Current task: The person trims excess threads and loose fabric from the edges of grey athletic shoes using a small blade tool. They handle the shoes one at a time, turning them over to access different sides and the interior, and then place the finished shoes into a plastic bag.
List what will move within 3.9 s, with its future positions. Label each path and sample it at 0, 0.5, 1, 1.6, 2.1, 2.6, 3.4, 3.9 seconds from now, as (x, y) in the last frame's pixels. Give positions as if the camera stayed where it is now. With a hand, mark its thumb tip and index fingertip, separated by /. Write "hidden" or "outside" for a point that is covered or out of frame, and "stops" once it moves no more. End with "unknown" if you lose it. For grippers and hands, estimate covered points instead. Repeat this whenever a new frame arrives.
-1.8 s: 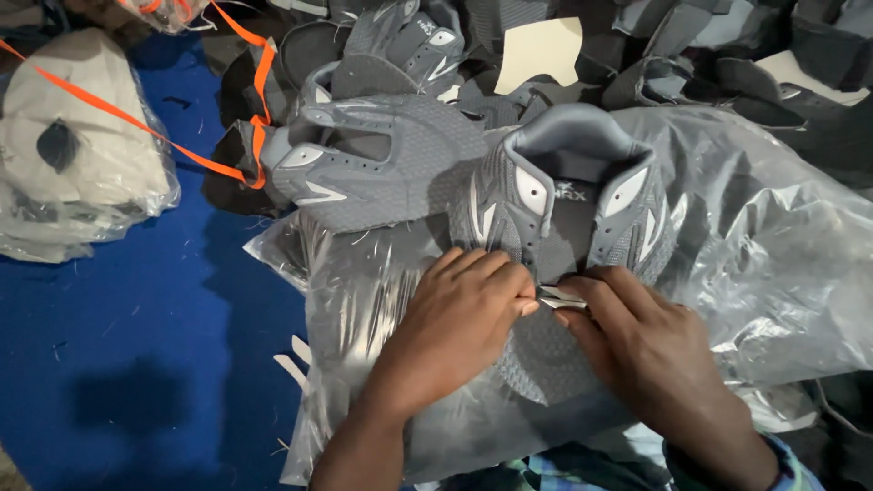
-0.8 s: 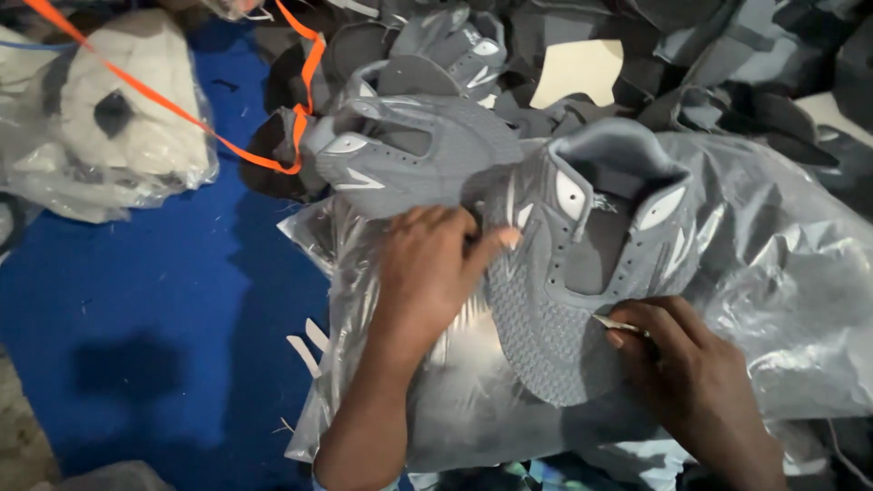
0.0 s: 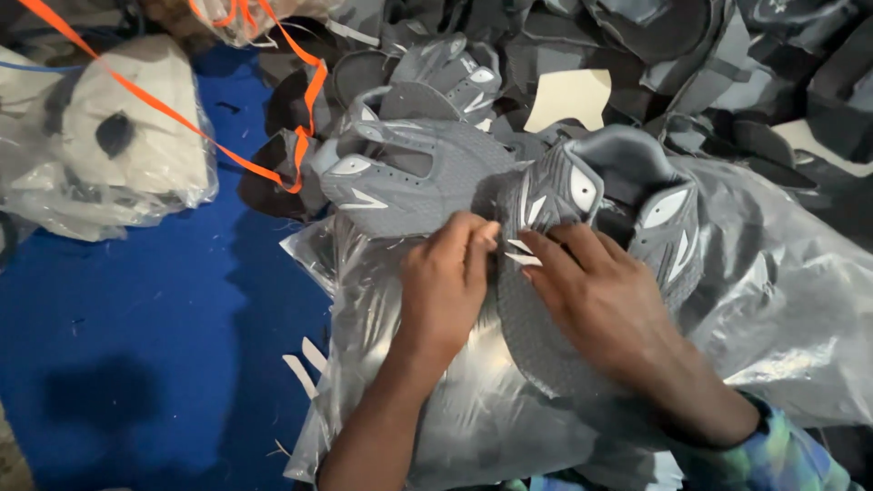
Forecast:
small metal thread snips: (527, 254) (533, 261) (560, 230) (605, 179) (789, 214) (723, 218) (662, 222) (658, 239)
grey shoe upper with white trim: (600, 259) (594, 271) (590, 266) (545, 258) (717, 224) (505, 187) (520, 161) (551, 161)
left hand: (484, 230)/(483, 226) (487, 258)/(483, 252) (487, 280)/(485, 261) (466, 282)/(454, 253) unknown
right hand: (529, 279)/(526, 237) (538, 287)/(534, 245) (520, 291)/(519, 273) (579, 188)/(607, 171) (727, 199)/(784, 176) (613, 315)/(588, 302) (630, 206)/(615, 190) (621, 234)/(614, 193)

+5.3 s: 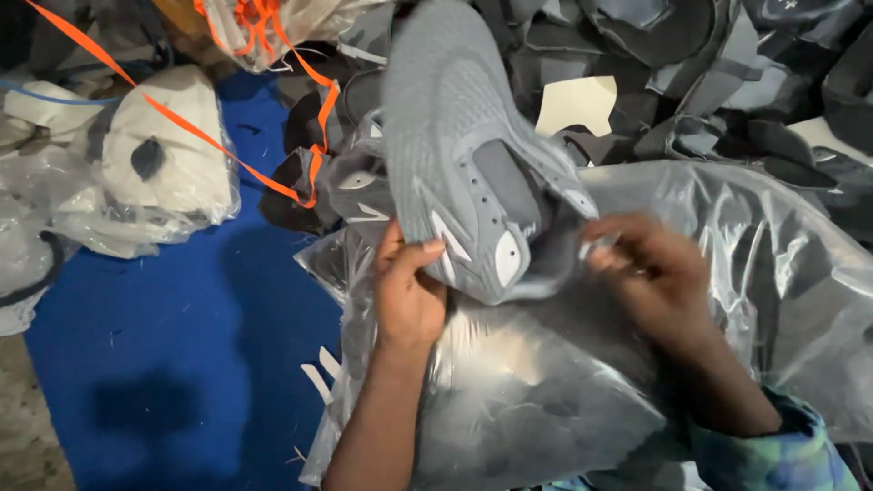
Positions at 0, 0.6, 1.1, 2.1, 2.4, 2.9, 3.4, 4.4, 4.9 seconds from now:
small metal thread snips: (614, 256) (659, 253) (645, 243) (585, 295) (599, 294) hidden hidden (635, 355) (620, 290)
grey shoe upper with white trim: (471, 164) (508, 201) (525, 239) (491, 237) (500, 230) (616, 264) hidden hidden hidden
grey shoe upper with white trim: (357, 188) (357, 188) (357, 188) (357, 188) (357, 188) (357, 188) (357, 188) (531, 306) (508, 310)
grey shoe upper with white trim: hidden hidden hidden hidden hidden hidden hidden (669, 208) (618, 209)
left hand: (434, 248)/(430, 205) (426, 263)/(435, 212) (464, 257)/(455, 217) (422, 246)/(476, 245) (429, 283)/(467, 266) (483, 277)/(497, 201) (410, 216)/(385, 175) (519, 279)/(480, 190) (482, 290)/(469, 216)
right hand: (598, 263)/(596, 251) (622, 254)/(610, 212) (634, 243)/(613, 248) (551, 307)/(547, 256) (558, 306)/(554, 245) (709, 257)/(713, 240) (745, 286)/(728, 260) (633, 354)/(639, 297) (626, 314)/(605, 271)

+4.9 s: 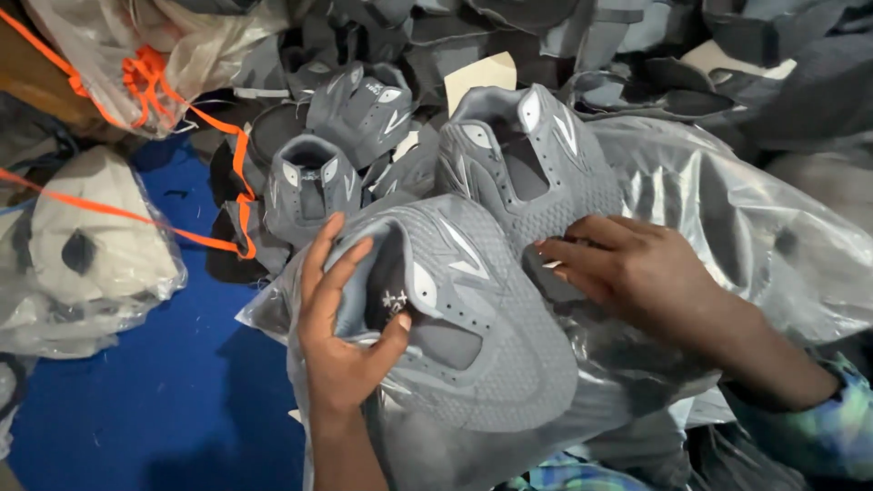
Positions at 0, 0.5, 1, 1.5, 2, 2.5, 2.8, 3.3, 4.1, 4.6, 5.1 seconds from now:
small metal thread snips: (557, 259) (534, 262) hidden hidden hidden (600, 283) (586, 308) (572, 301) (497, 326) (461, 339) (462, 338)
grey shoe upper with white trim: (450, 314) (432, 319) (397, 335) (395, 342) (439, 343) (430, 317) (451, 299) (426, 291) (451, 294) (439, 291) (440, 288)
grey shoe upper with white trim: (532, 177) (523, 175) (497, 191) (482, 194) (504, 178) (485, 180) stops
left hand: (405, 311)/(364, 242) (375, 322)/(330, 241) (337, 336)/(298, 246) (327, 351)/(306, 244) (344, 349)/(320, 242) (416, 317)/(352, 276) (516, 342)/(487, 290) (494, 305)/(487, 302) (348, 306)/(339, 303) (451, 374)/(411, 338) (448, 374)/(433, 361)
right hand: (568, 282)/(536, 244) (541, 276)/(523, 249) (530, 337)/(515, 322) (515, 345)/(485, 324) (519, 315)/(498, 274) (574, 300)/(571, 238) (565, 319)/(572, 289) (573, 344)/(553, 268) (507, 349)/(498, 320) (473, 361)/(465, 329) (484, 360)/(473, 326)

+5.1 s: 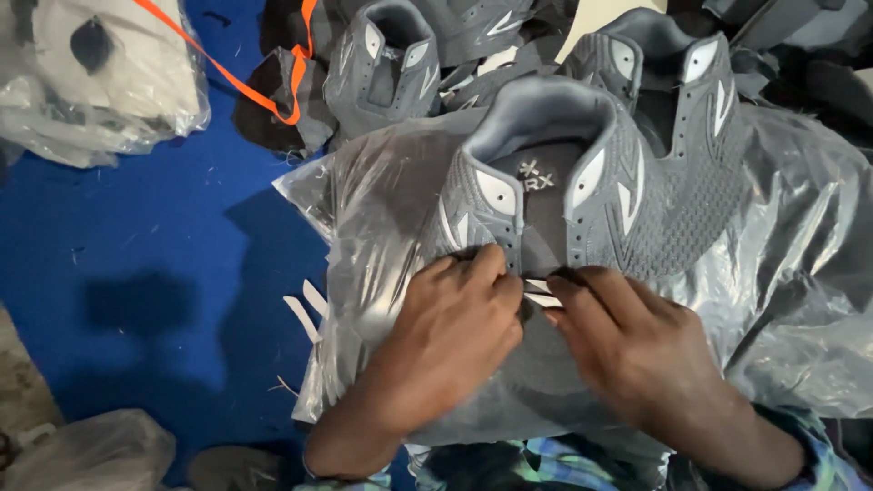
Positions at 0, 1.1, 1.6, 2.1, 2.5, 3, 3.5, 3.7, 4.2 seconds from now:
small metal thread snips: (543, 293) (550, 294) (544, 280) (559, 244) (580, 241) (611, 242) (705, 175) (715, 171) (715, 176)
grey shoe upper with white trim: (543, 232) (547, 233) (545, 231) (539, 252) (524, 261) (524, 257) (547, 193) (552, 178) (566, 194)
left hand: (518, 325)/(504, 306) (532, 325)/(519, 314) (545, 181)/(517, 131) (544, 180)/(499, 173) (530, 179)/(521, 156) (552, 163)/(539, 108) (477, 110)/(466, 50) (497, 103)/(496, 84) (542, 204)/(531, 212)
right hand: (558, 324)/(563, 285) (561, 314)/(566, 293) (546, 301)/(554, 271) (569, 247)/(543, 221) (555, 262)/(568, 209) (589, 219)/(581, 210) (669, 175)/(691, 116) (663, 173)/(665, 131) (662, 167)/(671, 125)

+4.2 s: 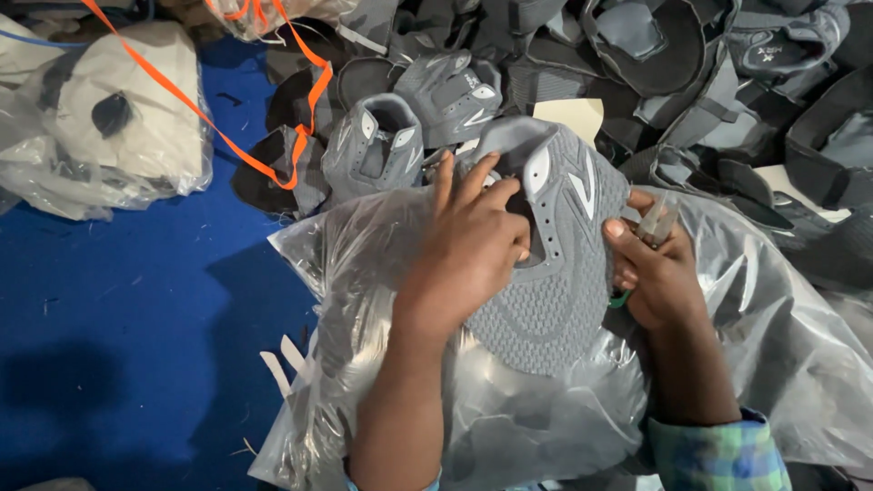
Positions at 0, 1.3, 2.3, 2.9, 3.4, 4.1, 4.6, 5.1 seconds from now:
small metal thread snips: (652, 235) (628, 208) (560, 225) (586, 224) (635, 249) (645, 255) (670, 260) (691, 145)
grey shoe upper with white trim: (539, 245) (520, 167) (513, 180) (538, 194) (545, 205) (553, 197) (558, 194) (536, 149)
left hand: (521, 251)/(512, 257) (516, 182)/(460, 123) (487, 169)/(476, 183) (524, 210)/(514, 213) (445, 151)/(439, 141) (589, 268)/(571, 208) (594, 277)/(578, 222) (488, 164)/(481, 119)
right hand: (612, 226)/(616, 197) (586, 200)/(587, 188) (546, 237)/(558, 183) (554, 225)/(567, 204) (595, 246)/(620, 211) (621, 261)/(641, 216) (631, 250)/(660, 234) unknown

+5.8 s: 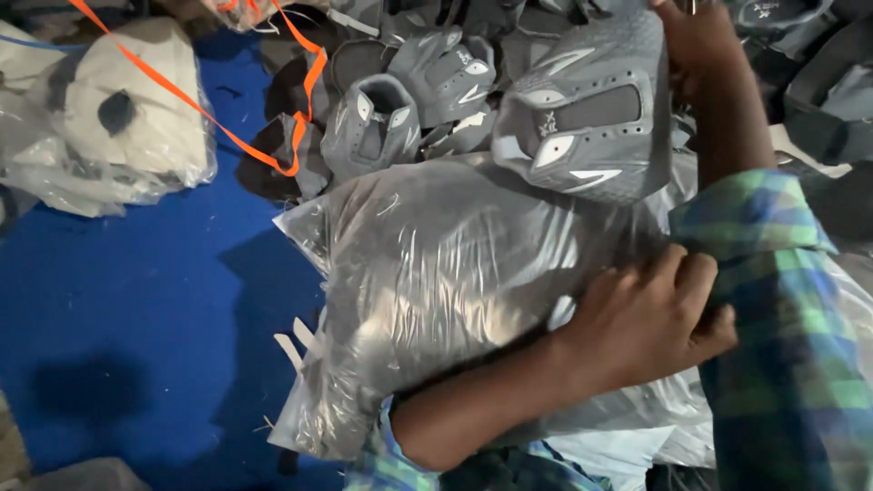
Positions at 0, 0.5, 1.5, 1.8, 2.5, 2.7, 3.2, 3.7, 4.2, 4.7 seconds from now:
small metal thread snips: (690, 7) (712, 18) (756, 40) (698, 189) (623, 262) (635, 268) (585, 303) (573, 309) (575, 314) (548, 309)
grey shoe upper with ribbed heel: hidden hidden (661, 81) (658, 108) (526, 266) (542, 274) (528, 259) (529, 263) (533, 265) (536, 266)
large filled clear plastic bag: (518, 300) (521, 310) (523, 295) (547, 278) stops
left hand: (730, 313)/(699, 275) (740, 396)/(718, 374) (706, 438)/(681, 425) (584, 242)/(557, 173) (498, 224)/(502, 142) (567, 282)/(576, 247) (574, 270)/(560, 264) (577, 271)/(563, 267) (582, 279)/(565, 281) (515, 313)/(522, 294)
right hand: outside (662, 25)/(692, 33) (710, 38)/(704, 55) (674, 169)/(667, 145) (591, 263)/(617, 215) (594, 259)/(618, 222) (590, 321)/(596, 284) (564, 331)/(572, 297) (568, 328)/(577, 303) (555, 334)/(563, 302)

